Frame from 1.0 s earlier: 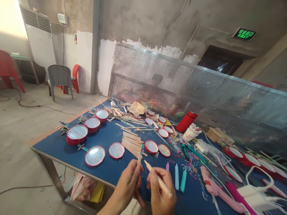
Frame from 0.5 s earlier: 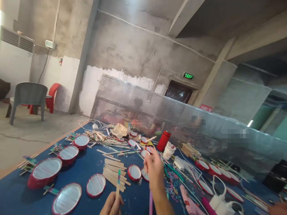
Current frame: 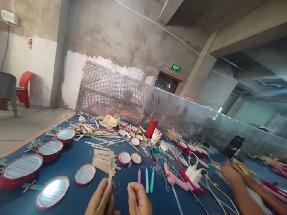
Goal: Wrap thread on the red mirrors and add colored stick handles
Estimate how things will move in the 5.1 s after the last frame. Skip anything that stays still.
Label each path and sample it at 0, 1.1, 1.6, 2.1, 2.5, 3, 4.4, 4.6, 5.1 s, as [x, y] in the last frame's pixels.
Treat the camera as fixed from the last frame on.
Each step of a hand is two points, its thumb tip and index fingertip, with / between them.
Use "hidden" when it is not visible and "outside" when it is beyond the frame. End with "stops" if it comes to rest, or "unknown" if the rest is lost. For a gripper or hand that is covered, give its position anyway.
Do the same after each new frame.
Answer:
wooden craft stick with green tip: [110, 172] [124, 181] [123, 183] [124, 187] [125, 186] [124, 185] [125, 184] stops
mint green marker: [152, 182] [153, 186] [160, 189] [153, 190] [153, 191] [153, 193] [142, 205] stops
left hand: [114, 180]/[117, 191] [126, 192]/[123, 203] [126, 193]/[122, 204] [125, 195]/[122, 206] [125, 196]/[123, 206] [125, 195]/[122, 208] [125, 195]/[122, 206] stops
right hand: [132, 185]/[126, 189] [162, 185]/[155, 181] [157, 182]/[155, 181] [147, 180]/[147, 188] [148, 181]/[147, 192] [147, 183]/[146, 190] [134, 197]/[133, 194] [135, 195]/[132, 193] [134, 194]/[132, 193]

